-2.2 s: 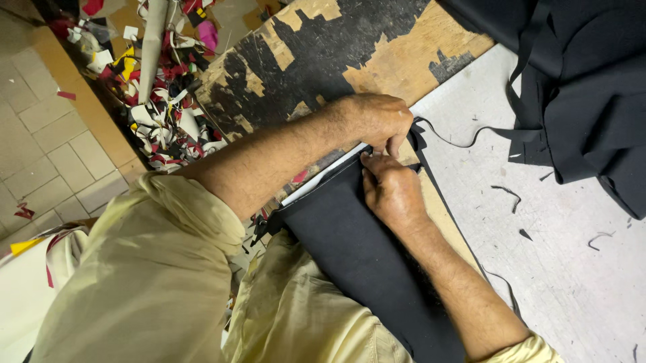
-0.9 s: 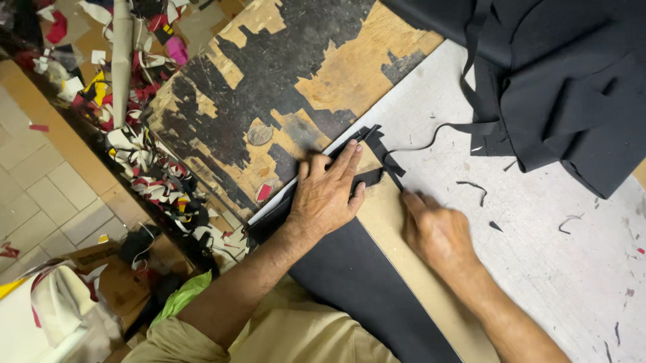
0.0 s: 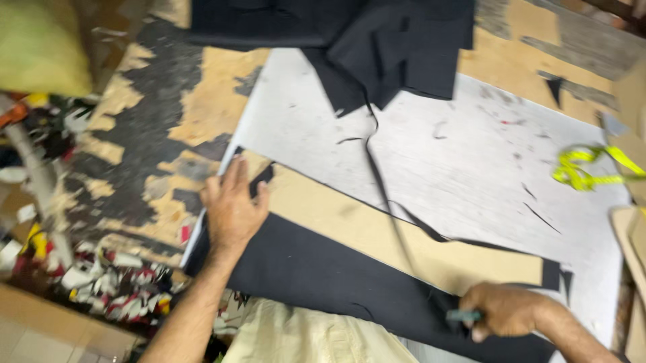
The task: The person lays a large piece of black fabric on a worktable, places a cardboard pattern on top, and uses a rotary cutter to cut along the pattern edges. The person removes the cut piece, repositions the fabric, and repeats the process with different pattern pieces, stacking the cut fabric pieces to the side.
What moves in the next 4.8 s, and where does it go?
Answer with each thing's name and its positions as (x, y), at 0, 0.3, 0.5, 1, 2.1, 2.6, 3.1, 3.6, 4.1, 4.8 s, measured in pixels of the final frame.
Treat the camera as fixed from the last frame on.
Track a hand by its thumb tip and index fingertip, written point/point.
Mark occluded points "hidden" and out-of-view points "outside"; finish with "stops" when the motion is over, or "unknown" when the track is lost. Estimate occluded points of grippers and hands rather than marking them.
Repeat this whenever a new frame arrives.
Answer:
blue utility knife: (463, 317) (474, 265) (452, 259) (432, 232) outside (433, 258) (472, 270) outside (577, 290) (551, 258)
curved cardboard pattern: (389, 242) (370, 236) (361, 233) (361, 234) (356, 235) (367, 237) (396, 244) outside stops
long thin black fabric strip: (389, 207) (401, 226) (401, 226) (400, 228) hidden hidden hidden hidden hidden hidden
curved black fabric panel: (551, 273) (551, 273) (551, 273) (551, 273) (551, 273) (551, 273) (551, 273) (386, 246) (377, 240) (414, 209)
left hand: (261, 187)/(242, 162) (253, 186)/(238, 164) (248, 185)/(233, 163) (252, 181)/(235, 160) (242, 185)/(226, 166) (238, 183)/(225, 160) (235, 193)/(221, 159) (248, 199)/(251, 159) (245, 184)/(243, 164) (320, 171)/(321, 155)
right hand: (482, 327)/(463, 316) (461, 302)/(480, 251) (427, 296)/(454, 243) (421, 227)/(422, 226) outside (415, 297)/(434, 241) (484, 279)/(478, 268) (616, 326)/(630, 316) (535, 276)/(543, 275) (529, 239)/(538, 225)

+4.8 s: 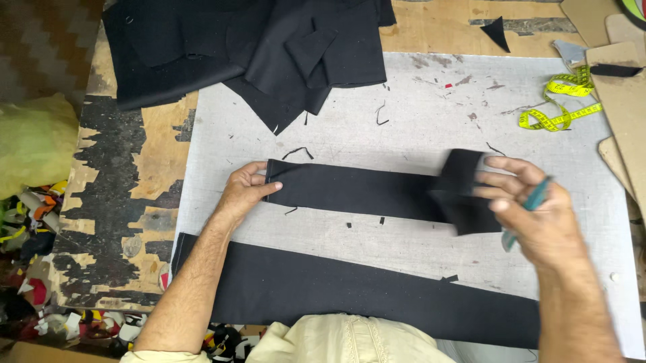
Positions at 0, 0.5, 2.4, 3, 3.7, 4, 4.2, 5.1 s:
blue utility knife: (528, 209) (399, 191) (594, 256) (492, 260) hidden hidden hidden (573, 210)
curved black fabric panel: (389, 194) (318, 201) (292, 67) stops
large black fabric sheet: (353, 292) (353, 292) (333, 291) (338, 298) (354, 298) outside outside (388, 256)
small triangular black fabric scrap: (569, 236) (569, 236) (570, 237) (467, 240) (464, 235) (464, 235) (464, 235) hidden
left hand: (279, 184)/(278, 168) (264, 164)/(272, 156) (201, 247)/(181, 239) (207, 245)/(189, 243) (204, 253)/(187, 250) (331, 281)/(330, 282) (377, 299)/(376, 299) (234, 153)/(217, 151)
right hand: (498, 195)/(508, 177) (369, 186)/(383, 177) (572, 251)/(585, 251) (524, 276)/(502, 260) (582, 347)/outside unknown

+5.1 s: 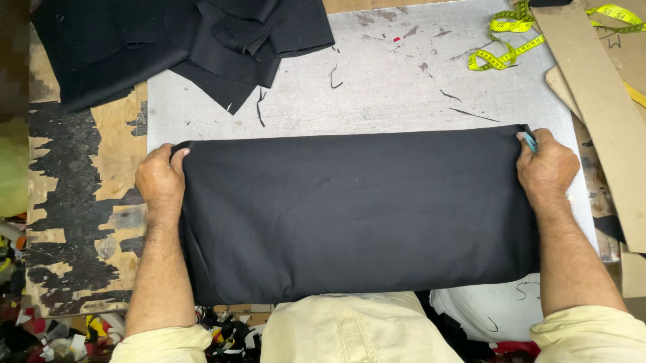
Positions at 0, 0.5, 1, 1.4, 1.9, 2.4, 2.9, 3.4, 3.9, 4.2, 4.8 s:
blue utility knife: (530, 142) (551, 162) stops
large black fabric sheet: (358, 214) (359, 210) (377, 191) (349, 192) (338, 186) (335, 185) (332, 185) (328, 185) (334, 189) (330, 191) (354, 211)
left hand: (192, 139)/(174, 139) (200, 256)/(168, 256) (186, 261)/(185, 268) (219, 305)/(190, 307) (243, 286)/(239, 274) (229, 282)/(223, 267) (188, 299)/(203, 312) (166, 315)/(167, 325) (215, 308)/(217, 314) (188, 313)/(185, 317) (193, 233)/(176, 232)
right hand: (520, 126)/(532, 138) (448, 167)/(496, 134) (247, 215)/(243, 171) (191, 207)/(190, 160) (191, 214)/(192, 159) (190, 214)/(191, 158) (189, 214)/(190, 158) (190, 214)/(191, 159) (188, 214)/(190, 159) (189, 214)/(191, 158) (314, 224)/(335, 176)

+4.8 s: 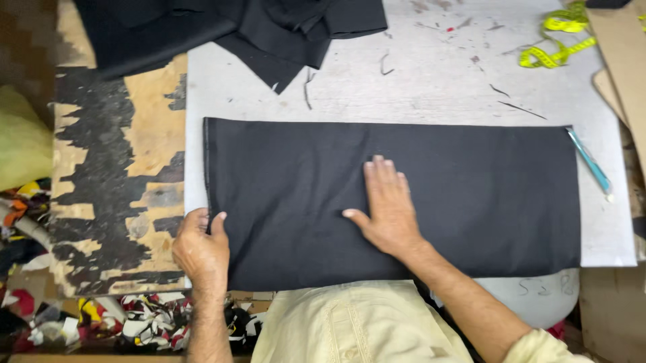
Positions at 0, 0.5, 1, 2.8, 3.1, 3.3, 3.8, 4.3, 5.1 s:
large black fabric sheet: (394, 202) (364, 208) (373, 197) hidden (357, 195) (367, 197) (363, 198) (380, 190) (380, 190)
straight cardboard strip with black tab: hidden outside outside outside outside outside outside (539, 170) (615, 234)
left hand: (223, 217)/(206, 215) (270, 203)/(245, 179) (278, 150)/(231, 117) unknown
right hand: (350, 214)/(375, 166) (492, 201)/(539, 162) (508, 151)/(558, 112) (623, 258)/outside (616, 288)/outside (632, 283)/outside (639, 294)/outside (437, 259)/(425, 248) (605, 204)/(588, 191)

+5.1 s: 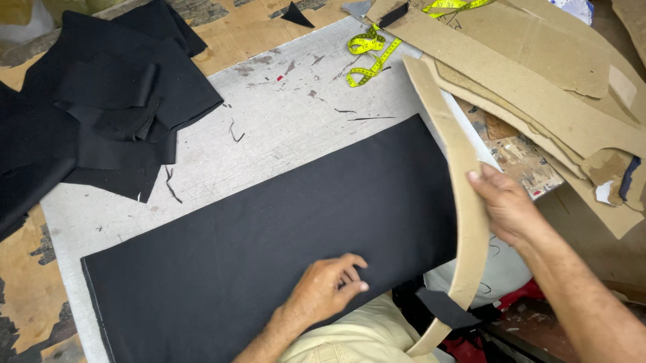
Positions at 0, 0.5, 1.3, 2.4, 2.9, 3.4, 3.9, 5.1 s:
straight cardboard strip with black tab: (470, 202) (445, 261) (422, 252) (419, 240) (417, 231) (417, 231) (417, 229) (291, 304)
small white chalk: (477, 161) (477, 161) (477, 161) (476, 166) (426, 206) (422, 203) (461, 263) (310, 345)
left hand: (364, 286)/(364, 268) (347, 225)/(341, 201) (369, 164)/(359, 146) (386, 186)/(361, 147) (390, 195)/(359, 148) (392, 195)/(360, 150) (390, 195)/(360, 150) (252, 232)/(234, 197)
right hand: (468, 170)/(456, 161) (468, 289)/(460, 272) (436, 266)/(432, 275) (475, 171)/(477, 160) (429, 208)/(428, 202) (422, 206)/(419, 200) (460, 266)/(457, 259) (318, 341)/(319, 338)

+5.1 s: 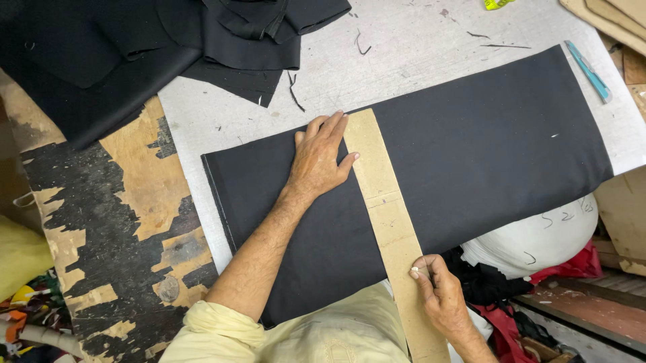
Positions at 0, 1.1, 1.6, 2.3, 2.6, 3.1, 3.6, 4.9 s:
straight cardboard strip with black tab: (394, 232) (398, 237) (400, 236) (400, 237) (387, 250) (332, 268) (314, 272) (309, 264)
small white chalk: (415, 271) (411, 186) (405, 187) (421, 290) (416, 304) (370, 316) (340, 308) (310, 213)
left hand: (355, 158)/(344, 118) (375, 190)/(349, 119) (377, 192)/(350, 119) (376, 191)/(350, 119) (357, 198)/(337, 127) (285, 218)/(259, 162) (271, 193)/(247, 146) (278, 193)/(246, 141)
right hand: (415, 271)/(415, 269) (412, 185)/(413, 180) (406, 187)/(406, 182) (423, 284)/(424, 281) (417, 304)/(417, 304) (371, 315)/(371, 313) (341, 307)/(342, 303) (314, 207)/(313, 204)

